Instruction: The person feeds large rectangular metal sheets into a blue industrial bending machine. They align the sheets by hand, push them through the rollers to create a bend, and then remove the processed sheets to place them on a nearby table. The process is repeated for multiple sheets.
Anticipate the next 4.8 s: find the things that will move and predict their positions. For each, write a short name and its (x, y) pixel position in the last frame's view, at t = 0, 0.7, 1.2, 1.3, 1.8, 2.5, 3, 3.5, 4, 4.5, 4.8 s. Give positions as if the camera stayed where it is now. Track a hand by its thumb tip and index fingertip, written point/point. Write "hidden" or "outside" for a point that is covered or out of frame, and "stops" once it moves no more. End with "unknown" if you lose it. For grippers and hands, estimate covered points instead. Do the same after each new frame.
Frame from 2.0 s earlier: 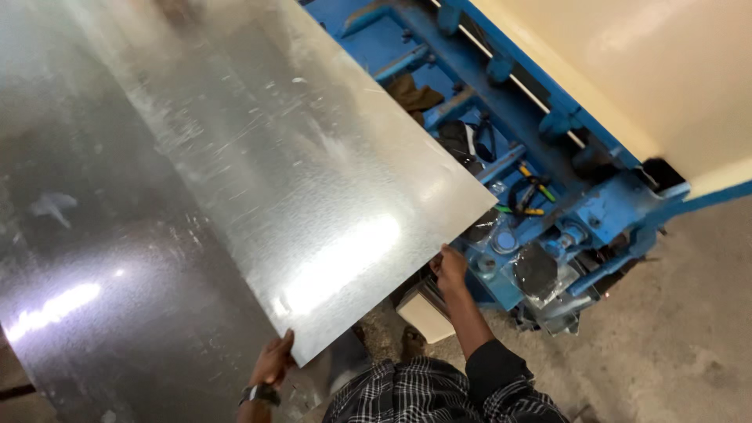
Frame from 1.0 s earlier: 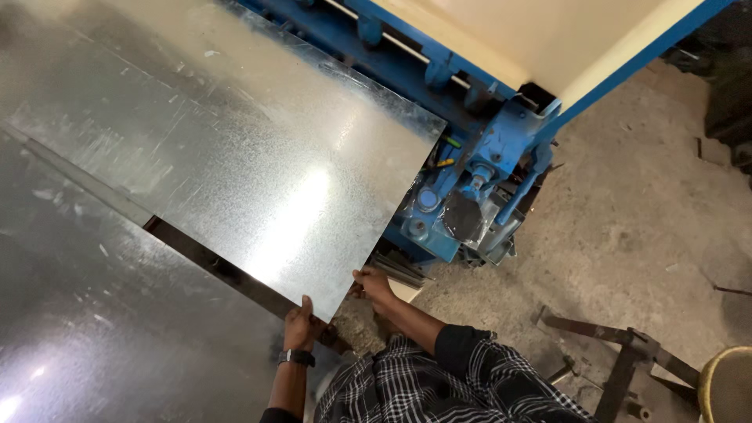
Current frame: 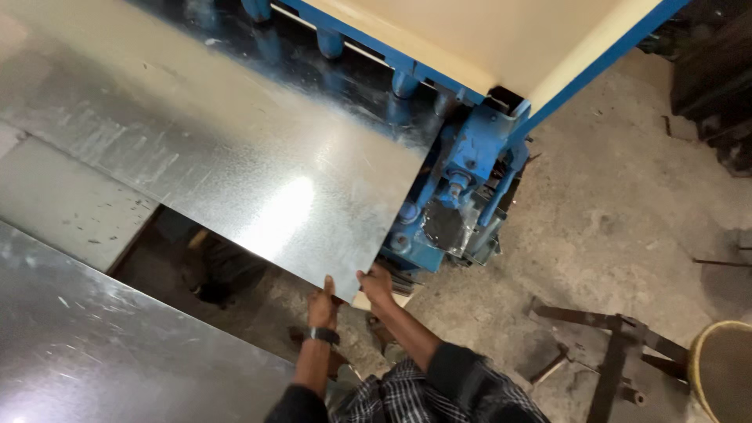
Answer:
large galvanized metal sheet: (217, 123) (220, 125) (223, 121) (222, 113) (240, 110) (267, 94) (274, 97) (252, 89) (256, 86) (277, 90) (281, 90)
small orange-handled tool: hidden (354, 293) (356, 279) (359, 277) (367, 268) (384, 239) (376, 244) hidden hidden hidden hidden
left hand: (329, 276)/(332, 293) (322, 273)/(333, 270) (340, 247)/(347, 250) (340, 243)/(349, 251) (348, 237)/(355, 246) (371, 207)/(376, 214) (366, 217)/(371, 228) (369, 213)/(373, 225) (371, 211)/(375, 221) (373, 208)/(376, 212) (369, 203)/(371, 216)
right hand: (359, 270)/(357, 267) (356, 274)/(358, 266) (367, 247)/(373, 254) (368, 260)/(373, 259) (378, 269)/(384, 266) (397, 216)/(407, 215) (391, 221)/(397, 230) (395, 222)/(402, 231) (396, 218)/(404, 228) (397, 215)/(403, 224) (389, 213)/(396, 222)

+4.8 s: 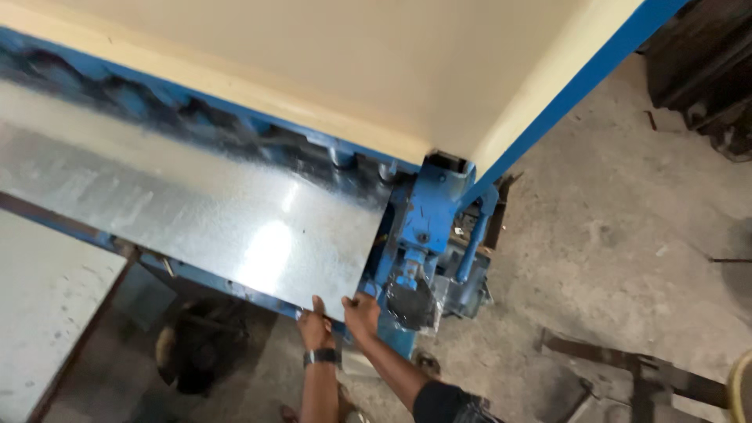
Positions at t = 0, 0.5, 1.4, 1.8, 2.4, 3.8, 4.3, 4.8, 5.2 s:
large galvanized metal sheet: (197, 190) (205, 189) (242, 201) (245, 211) (237, 175) (270, 189) (288, 191) (304, 193) (303, 195)
left hand: (315, 294)/(320, 308) (307, 287)/(314, 303) (303, 290)/(309, 294) (301, 291)/(306, 296) (317, 282)/(325, 300) (344, 284)/(350, 283) (350, 278)/(354, 277) (366, 277)/(372, 278) (365, 273)/(374, 276)
right hand: (341, 300)/(349, 308) (338, 299)/(349, 310) (333, 307)/(337, 303) (339, 313)/(337, 308) (358, 301)/(357, 302) (372, 301)/(372, 304) (382, 305)/(382, 301) (404, 317)/(404, 315) (405, 314)/(404, 315)

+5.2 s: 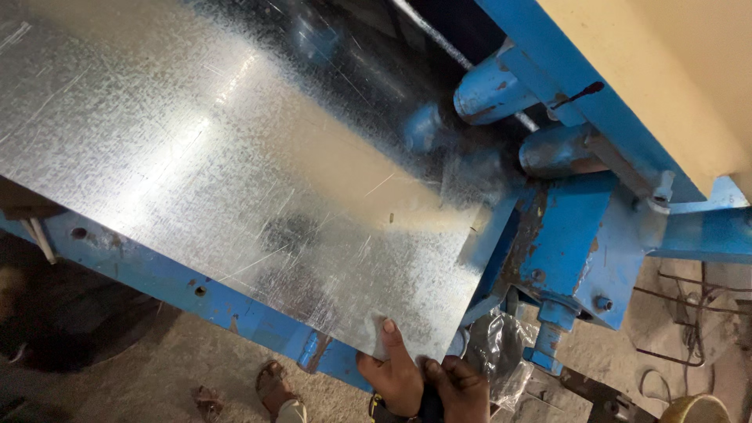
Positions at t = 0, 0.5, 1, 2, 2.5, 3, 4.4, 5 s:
large galvanized metal sheet: (259, 153) (259, 151) (266, 147) (266, 144) (229, 119) (82, 62) (4, 186) (71, 62)
small orange-handled tool: hidden hidden hidden hidden hidden hidden (384, 400) (377, 383)
left hand: (388, 324)/(396, 321) (385, 327)/(392, 321) (388, 327)/(397, 327) (387, 321)/(399, 324) (394, 309)/(404, 319) (410, 298)/(409, 303) (387, 330)/(380, 351) (402, 316)/(400, 341)
right hand: (430, 367)/(426, 365) (425, 364)/(423, 370) (428, 364)/(429, 377) (427, 359)/(425, 369) (432, 346)/(427, 353) (433, 327)/(432, 337) (405, 353)/(418, 365) (426, 329)/(428, 338)

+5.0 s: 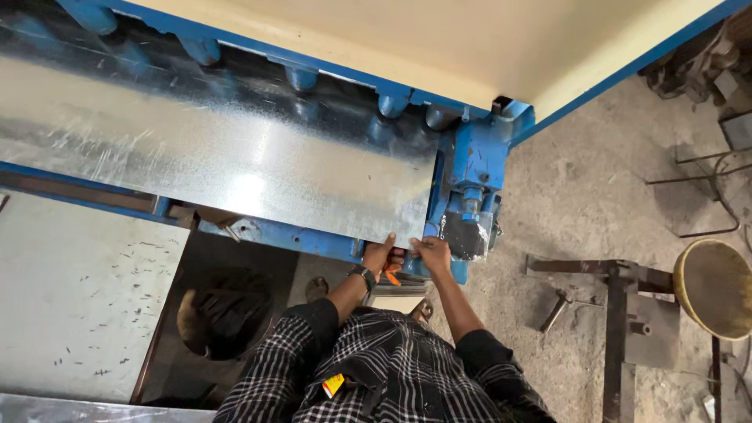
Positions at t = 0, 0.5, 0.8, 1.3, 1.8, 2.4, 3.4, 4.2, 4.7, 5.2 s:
large galvanized metal sheet: (217, 141) (218, 134) (220, 133) (205, 134) (179, 147) (184, 151) (181, 149) (192, 152) stops
small orange-handled tool: (391, 277) (271, 203) (267, 213) (243, 255) hidden hidden hidden hidden hidden hidden
left hand: (394, 233)/(399, 252) (335, 211)/(312, 177) (336, 220)/(312, 181) (305, 212)/(241, 204) (294, 211)/(219, 220) (290, 214)/(213, 226) (292, 215)/(216, 228) (293, 213)/(218, 225) stops
right hand: (411, 240)/(415, 247) (411, 236)/(421, 245) (374, 244)/(383, 201) (388, 256)/(361, 213) (381, 257)/(359, 219) (379, 253)/(359, 219) (383, 254)/(362, 219) stops

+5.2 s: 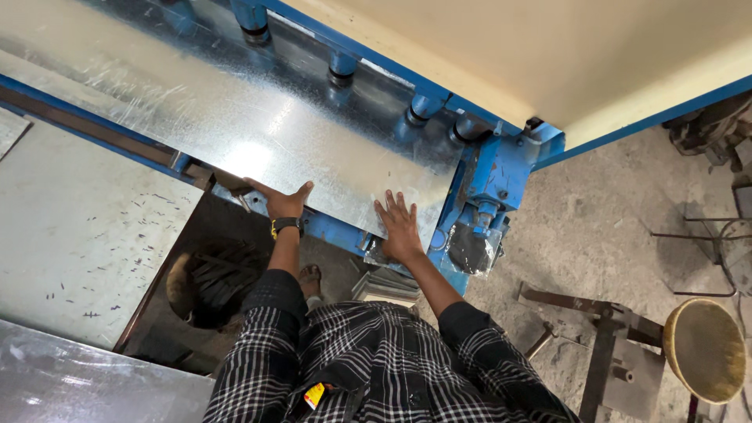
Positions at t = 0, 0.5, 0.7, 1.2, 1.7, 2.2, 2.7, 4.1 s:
large galvanized metal sheet: (229, 108) (248, 110) (254, 112) (259, 108) (259, 88) (261, 87) (284, 82) (288, 72)
small orange-handled tool: hidden hidden (314, 231) (323, 226) (326, 209) (331, 191) hidden hidden
left hand: (313, 184)/(244, 182) (308, 195)/(304, 200) (312, 197)/(313, 203) (321, 190)/(316, 202) (328, 169)/(324, 183) (332, 153)/(327, 167) (371, 162)/(360, 160) (380, 147)/(367, 149)
right hand: (391, 240)/(376, 200) (433, 240)/(444, 234) (424, 237)/(429, 237) (413, 241)/(432, 212) (422, 223)/(426, 201) (431, 198)/(431, 199) (429, 182)/(430, 182) (428, 171)/(430, 172)

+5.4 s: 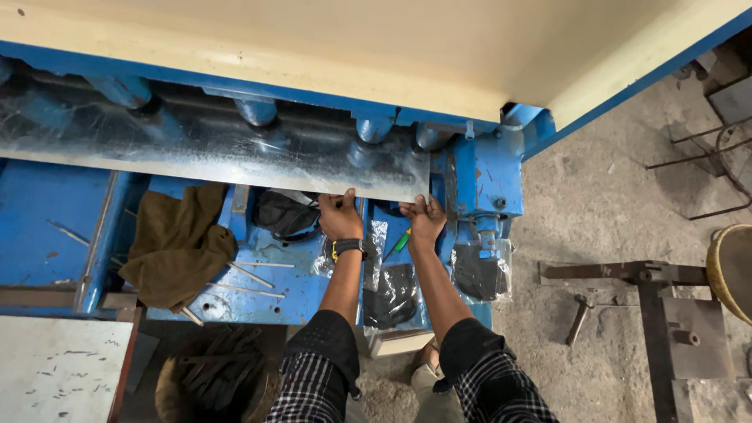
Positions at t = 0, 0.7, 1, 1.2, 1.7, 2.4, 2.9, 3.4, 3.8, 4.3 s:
large galvanized metal sheet: (214, 141) (211, 142) (210, 144) (208, 142) (207, 143) (200, 140) (197, 138) (181, 129) (164, 143) (144, 161)
left hand: (353, 188)/(338, 197) (350, 189)/(338, 196) (348, 189)/(338, 198) (347, 189)/(337, 196) (346, 189)/(335, 196) (347, 189)/(332, 194) (346, 188)/(330, 192) (344, 192)/(327, 195) (344, 200)/(322, 206) (343, 201)/(320, 211)
right hand: (418, 195)/(416, 192) (417, 196)/(416, 194) (415, 196)/(414, 194) (415, 196)/(414, 194) (414, 195)/(412, 194) (414, 196)/(412, 195) (411, 195)/(409, 194) (409, 199)/(408, 199) (411, 206)/(408, 212) (404, 198)/(407, 202)

